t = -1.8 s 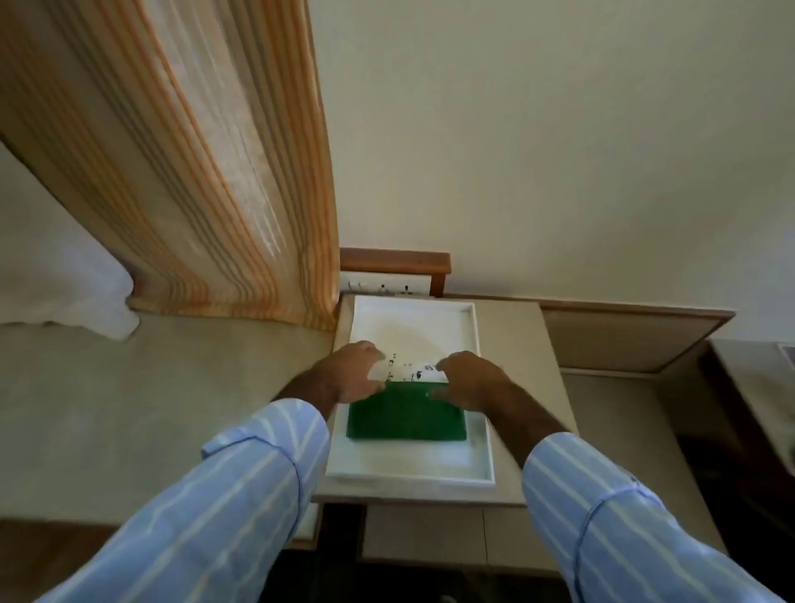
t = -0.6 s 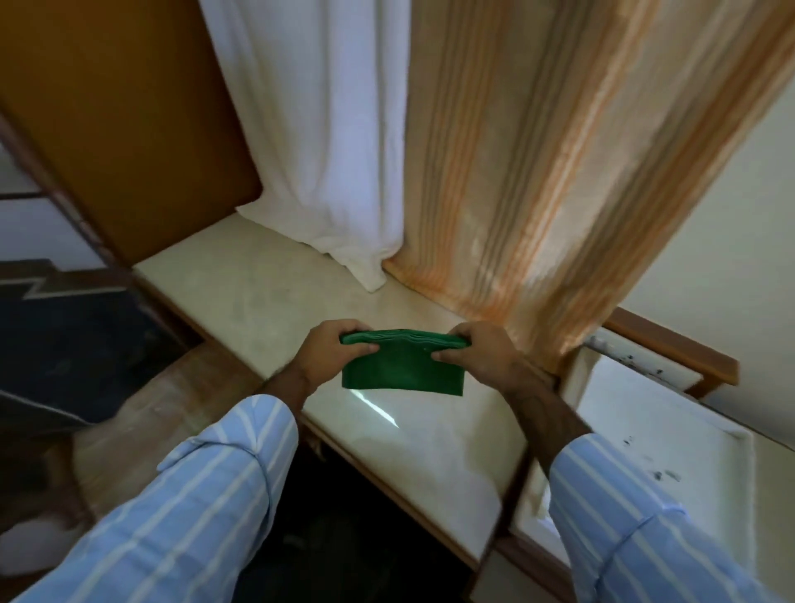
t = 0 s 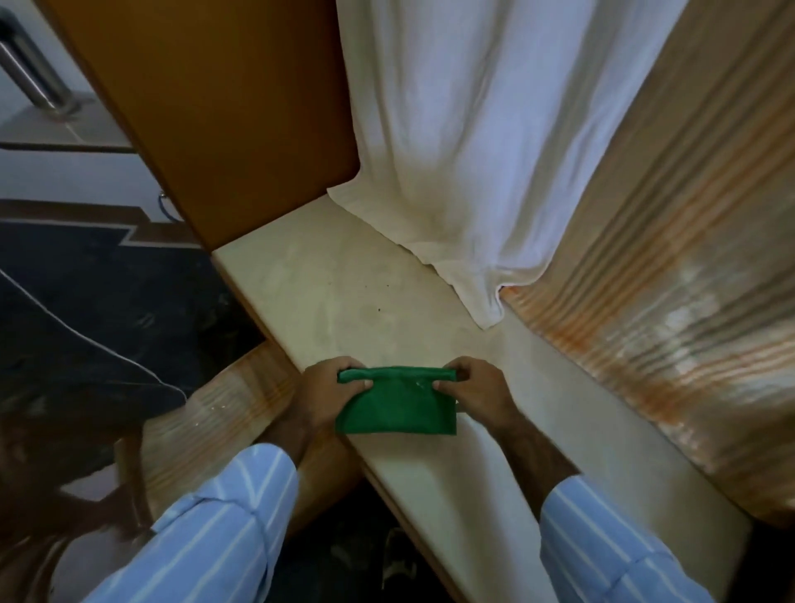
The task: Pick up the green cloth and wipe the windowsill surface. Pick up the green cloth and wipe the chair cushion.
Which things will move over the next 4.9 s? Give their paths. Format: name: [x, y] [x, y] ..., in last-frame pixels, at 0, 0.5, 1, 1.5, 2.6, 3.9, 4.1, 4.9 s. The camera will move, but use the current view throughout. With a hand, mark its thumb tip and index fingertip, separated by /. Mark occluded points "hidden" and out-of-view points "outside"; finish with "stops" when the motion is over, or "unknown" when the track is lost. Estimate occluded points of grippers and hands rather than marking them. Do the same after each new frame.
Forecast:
green cloth: [397, 400] [390, 337] [374, 319] [341, 245] [326, 315] [360, 290] [362, 291] [284, 347]
left hand: [370, 383]/[368, 377] [359, 323]/[357, 308] [412, 349]/[389, 327] [377, 264]/[355, 249] [349, 345]/[339, 328] [386, 312]/[376, 297] [336, 299]/[317, 288] [260, 374]/[255, 370]
right hand: [435, 387]/[442, 382] [413, 322]/[422, 320] [438, 325]/[441, 307] [432, 325]/[441, 306] [432, 324]/[441, 304] [427, 323]/[434, 307] [397, 309]/[406, 309] [300, 325]/[302, 331]

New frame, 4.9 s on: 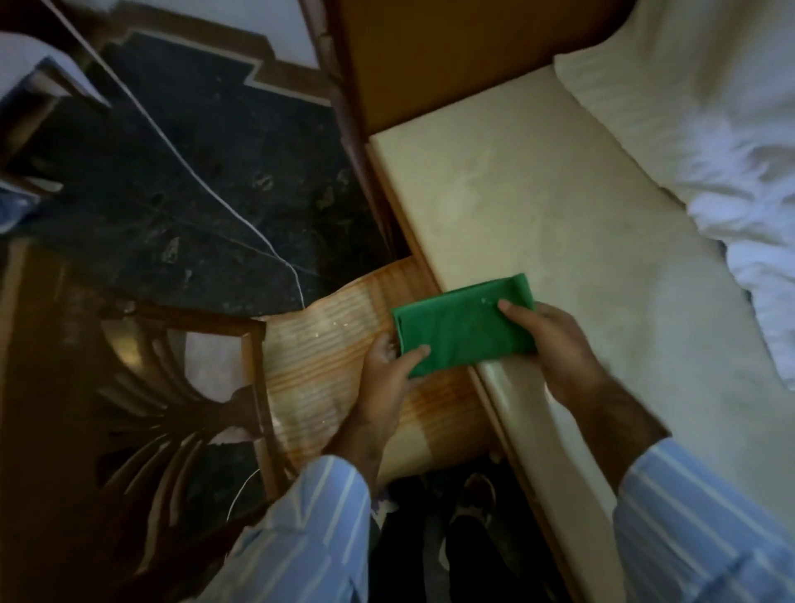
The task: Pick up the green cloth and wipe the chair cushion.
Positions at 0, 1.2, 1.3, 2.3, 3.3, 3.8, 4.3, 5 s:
green cloth: [465, 324] [311, 325] [312, 323] [361, 461] [346, 472] [312, 305] [381, 381] [370, 342]
left hand: [424, 352]/[416, 339] [285, 340]/[275, 317] [309, 341]/[305, 316] [349, 469]/[351, 450] [352, 513]/[349, 487] [309, 322]/[304, 308] [382, 409]/[391, 388] [372, 366]/[372, 357]
right hand: [500, 305]/[495, 309] [359, 314]/[360, 305] [374, 318]/[378, 301] [378, 322]/[378, 298] [393, 328]/[399, 304] stops

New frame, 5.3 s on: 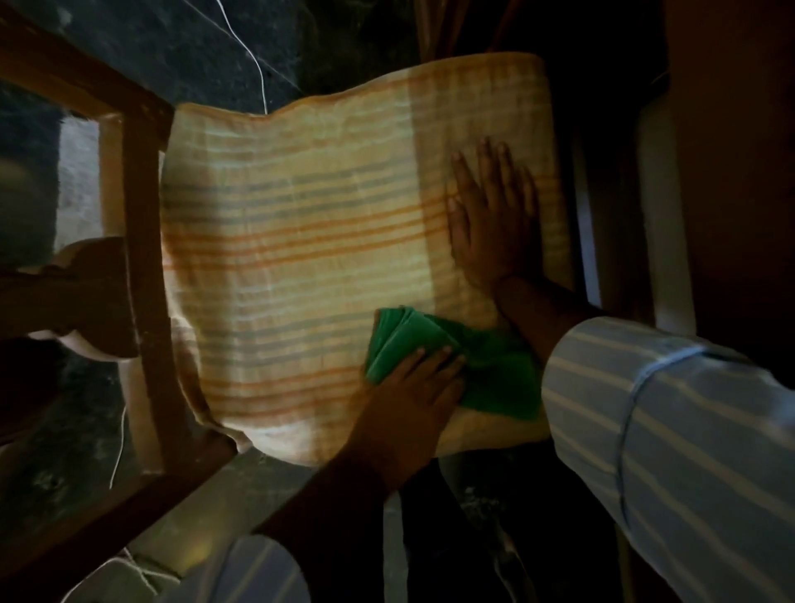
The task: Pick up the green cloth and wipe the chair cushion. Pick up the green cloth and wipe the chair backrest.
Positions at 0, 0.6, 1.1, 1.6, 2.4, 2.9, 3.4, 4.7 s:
green cloth: [453, 358] [267, 161] [314, 231] [306, 225] hidden hidden outside outside
left hand: [439, 402]/[454, 381] [272, 219]/[276, 221] [289, 259]/[246, 230] [254, 238]/[244, 231] unknown
right hand: [543, 218]/[587, 190] [449, 194]/[463, 149] [378, 195]/[381, 202] [345, 234]/[351, 215] unknown

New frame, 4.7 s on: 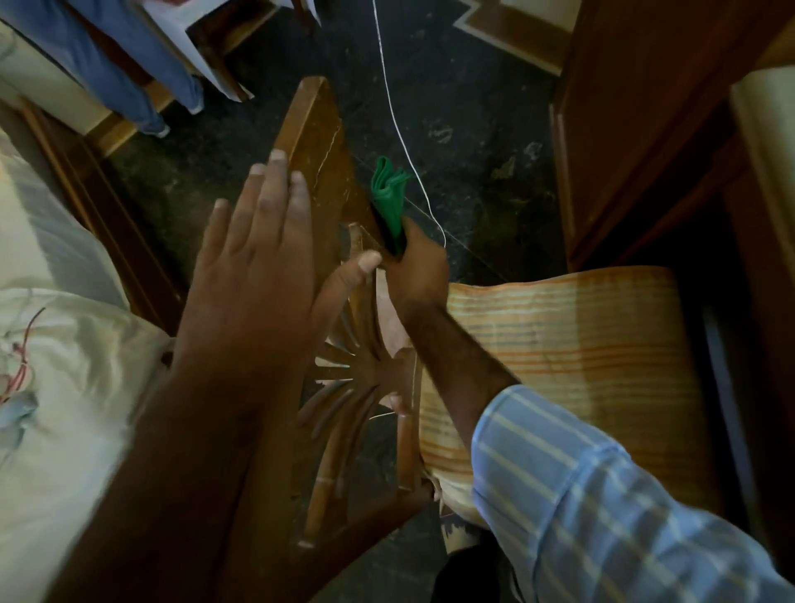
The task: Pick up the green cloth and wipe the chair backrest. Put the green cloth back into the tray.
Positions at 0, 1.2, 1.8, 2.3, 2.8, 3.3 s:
left hand: [372, 254]/[296, 172] outside unknown

